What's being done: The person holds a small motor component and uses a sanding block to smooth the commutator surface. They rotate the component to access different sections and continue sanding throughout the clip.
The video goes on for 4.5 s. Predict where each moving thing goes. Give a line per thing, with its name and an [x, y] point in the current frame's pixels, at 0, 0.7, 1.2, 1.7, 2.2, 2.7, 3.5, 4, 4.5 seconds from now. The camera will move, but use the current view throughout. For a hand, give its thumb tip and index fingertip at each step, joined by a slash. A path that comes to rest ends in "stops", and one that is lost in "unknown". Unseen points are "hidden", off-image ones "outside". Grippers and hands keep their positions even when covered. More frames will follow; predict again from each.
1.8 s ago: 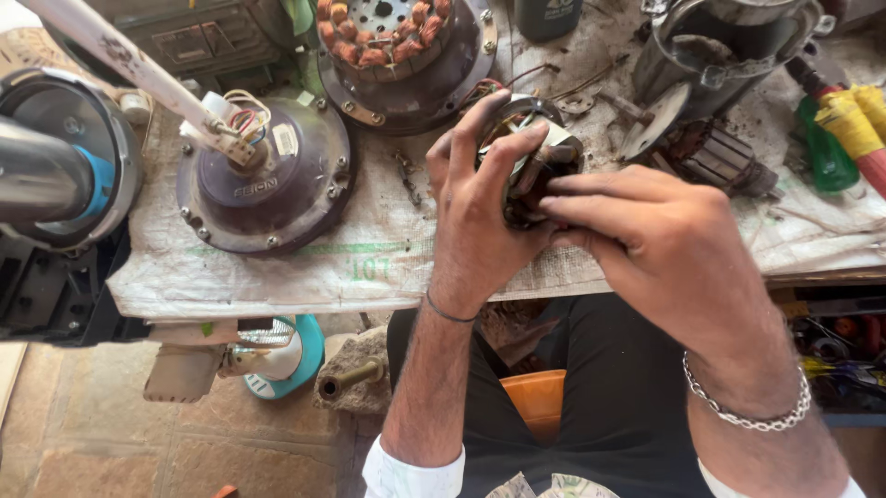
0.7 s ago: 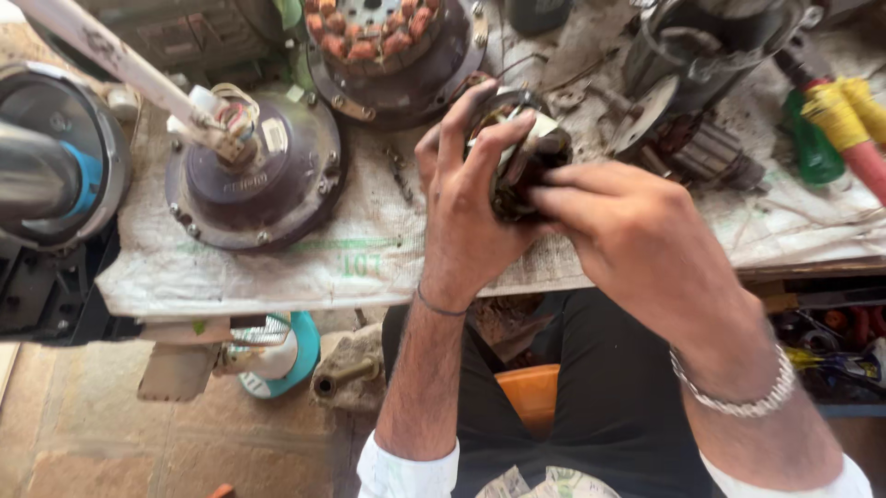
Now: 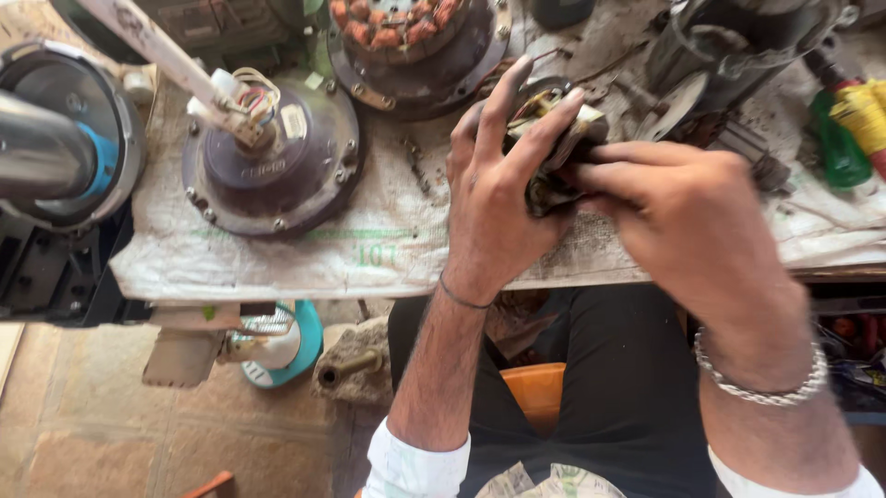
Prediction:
folded red sandpaper block: [572, 174] [610, 170] [592, 177] [597, 167] [601, 162] [594, 160] [649, 168] [682, 173] [620, 167]
left hand: [569, 202]/[569, 110] [572, 199]/[582, 101] [585, 191]/[542, 99] [579, 191]/[538, 101] [572, 193]/[542, 99] [570, 204]/[580, 121] [565, 210]/[585, 122] [576, 200]/[581, 125] [575, 203]/[579, 118]
right hand: [607, 200]/[592, 173] [630, 178]/[621, 147] [596, 193]/[590, 160] [599, 184]/[602, 152] [625, 174]/[617, 153] [611, 165]/[610, 136] [601, 145]/[581, 126] [722, 207]/[732, 190] [649, 199]/[645, 166]

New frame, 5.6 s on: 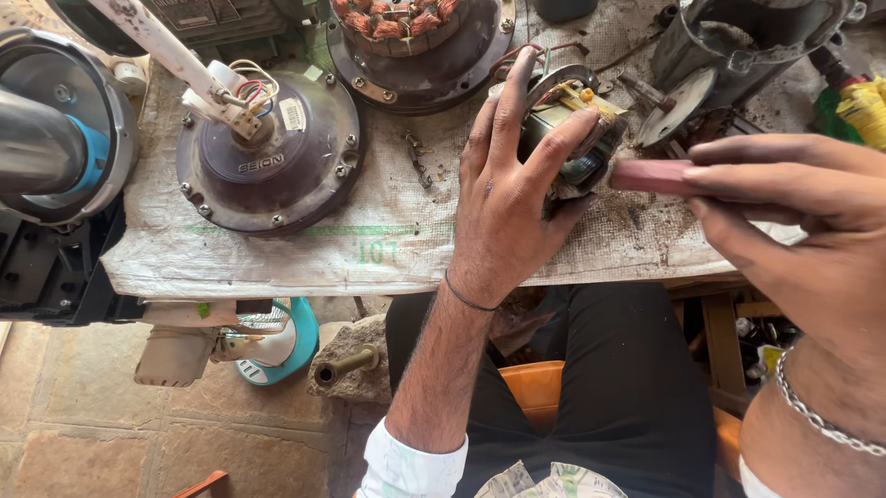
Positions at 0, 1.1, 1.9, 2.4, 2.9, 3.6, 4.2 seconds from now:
folded red sandpaper block: [658, 176] [583, 173] hidden hidden hidden hidden [574, 179]
right hand: [694, 200]/[693, 172] [610, 201]/[595, 170] [620, 200]/[589, 167] [626, 194]/[591, 167] [626, 197]/[601, 180] [625, 198]/[602, 187] [620, 213]/[601, 180]

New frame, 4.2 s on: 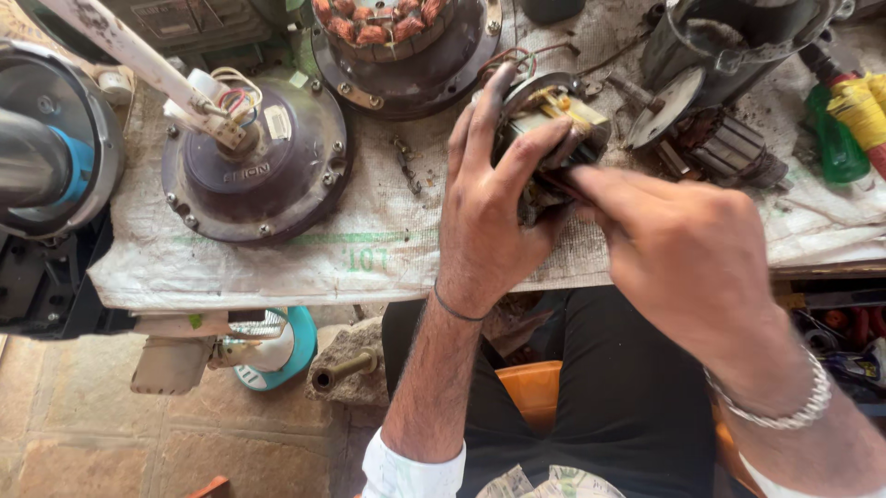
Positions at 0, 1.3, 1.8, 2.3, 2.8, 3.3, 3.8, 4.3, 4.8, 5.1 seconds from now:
small motor stator assembly: [551, 138] [555, 138] [550, 139] [552, 134] [553, 135] [555, 144] [596, 135] [607, 115] [626, 146] [614, 155]
folded red sandpaper block: [559, 181] hidden [664, 183] [666, 173] [686, 175] [689, 175] [736, 174] [723, 168] [743, 171] [726, 172]
left hand: [564, 197]/[562, 121] [553, 198]/[560, 122] [560, 200]/[559, 124] [571, 201]/[571, 121] [572, 198]/[582, 112] [619, 217]/[587, 103] [614, 190]/[574, 117] [637, 155]/[571, 63] [618, 205]/[596, 62] [595, 217]/[613, 104]
right hand: [606, 214]/[586, 182] [574, 181]/[557, 172] [741, 213]/[706, 182] [696, 188]/[703, 167] [707, 187]/[717, 168] [714, 179]/[721, 161] [756, 187]/[767, 164] [738, 184]/[750, 168] [758, 185]/[776, 166] [737, 183]/[755, 170]

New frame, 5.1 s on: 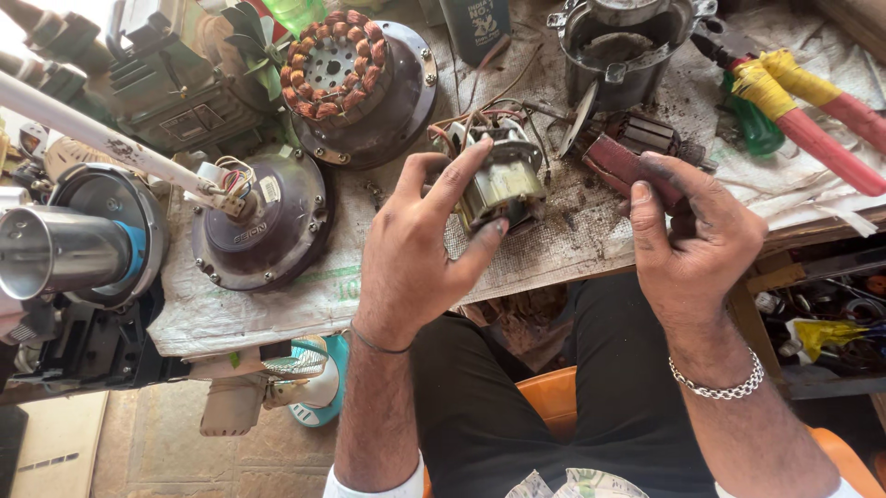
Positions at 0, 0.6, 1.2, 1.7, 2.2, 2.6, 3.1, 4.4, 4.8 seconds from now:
small motor stator assembly: [498, 177] [476, 183] [473, 166] [398, 92] [414, 102] [459, 158] [455, 177] [445, 176] [443, 176]
folded red sandpaper block: [629, 172] [615, 174] [621, 169] [591, 103] [496, 150] [498, 175] [503, 201] [487, 203] [477, 208]
left hand: [499, 229]/[484, 139] [487, 233]/[509, 165] [477, 184]/[427, 144] [394, 133]/[307, 77] [414, 155]/[344, 95] [464, 200]/[415, 116] [468, 187]/[441, 153] [456, 182]/[427, 137] [455, 182]/[428, 136]
right hand: [640, 180]/[652, 166] [627, 182]/[642, 159] [636, 180]/[650, 160] [606, 109]/[617, 92] [520, 176]/[518, 147] [518, 206]/[501, 180] [526, 221]/[517, 196] [480, 214]/[484, 185] [470, 222]/[473, 192]

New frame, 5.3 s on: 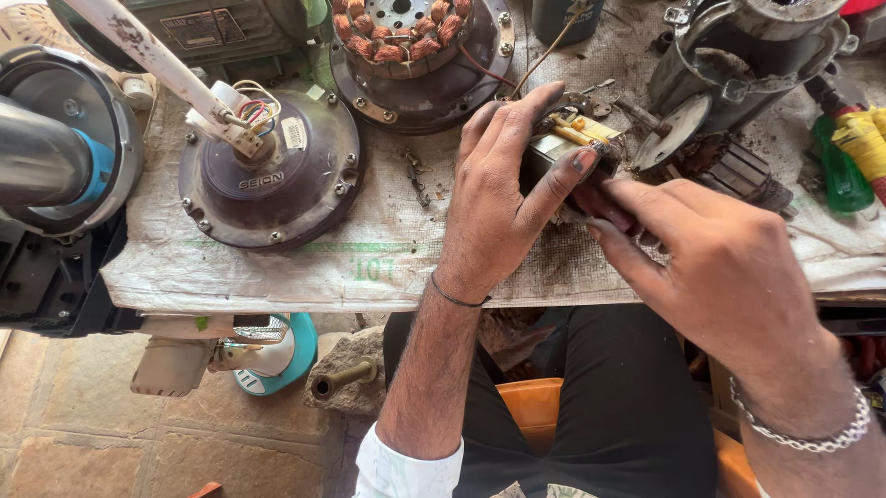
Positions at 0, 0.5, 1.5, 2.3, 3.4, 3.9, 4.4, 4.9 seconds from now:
folded red sandpaper block: [602, 205] [596, 196] [594, 192] [592, 200] [600, 194] [579, 212] [577, 200] [584, 193]
right hand: [602, 231]/[614, 180] [603, 215]/[615, 186] [590, 214]/[608, 189] [591, 215]/[611, 191] [588, 208]/[608, 182] [590, 239]/[591, 200] [607, 235]/[600, 224] [610, 240]/[582, 213]

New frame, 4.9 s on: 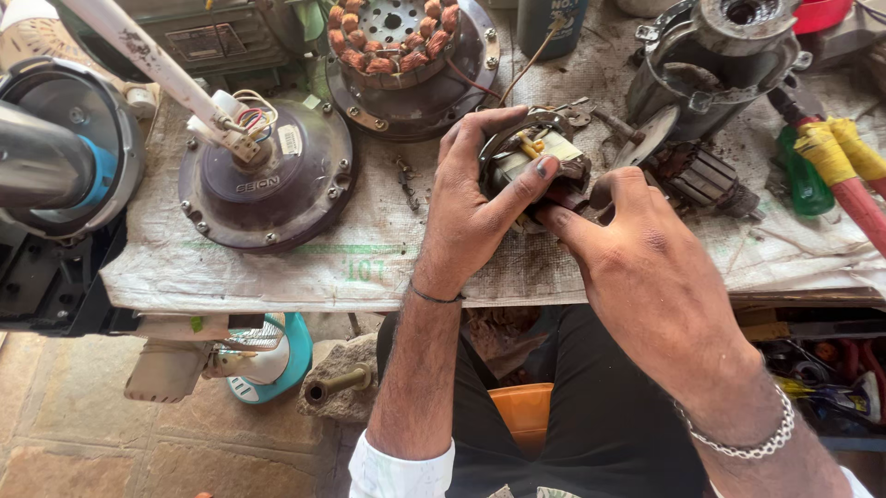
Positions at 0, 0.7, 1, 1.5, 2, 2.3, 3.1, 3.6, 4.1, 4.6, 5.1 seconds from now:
folded red sandpaper block: [558, 198] [565, 212] [560, 212] [559, 213] [553, 203] [558, 208] [560, 202] [559, 210] [558, 211] [564, 209] [559, 216]
right hand: [583, 241]/[557, 217] [581, 239]/[567, 206] [575, 226]/[566, 191] [564, 225]/[565, 198] [569, 219]/[567, 199] [579, 224]/[576, 200] [576, 227]/[574, 206] [575, 220]/[567, 201] [573, 220]/[568, 204] [579, 224]/[572, 202] [580, 233]/[574, 213]

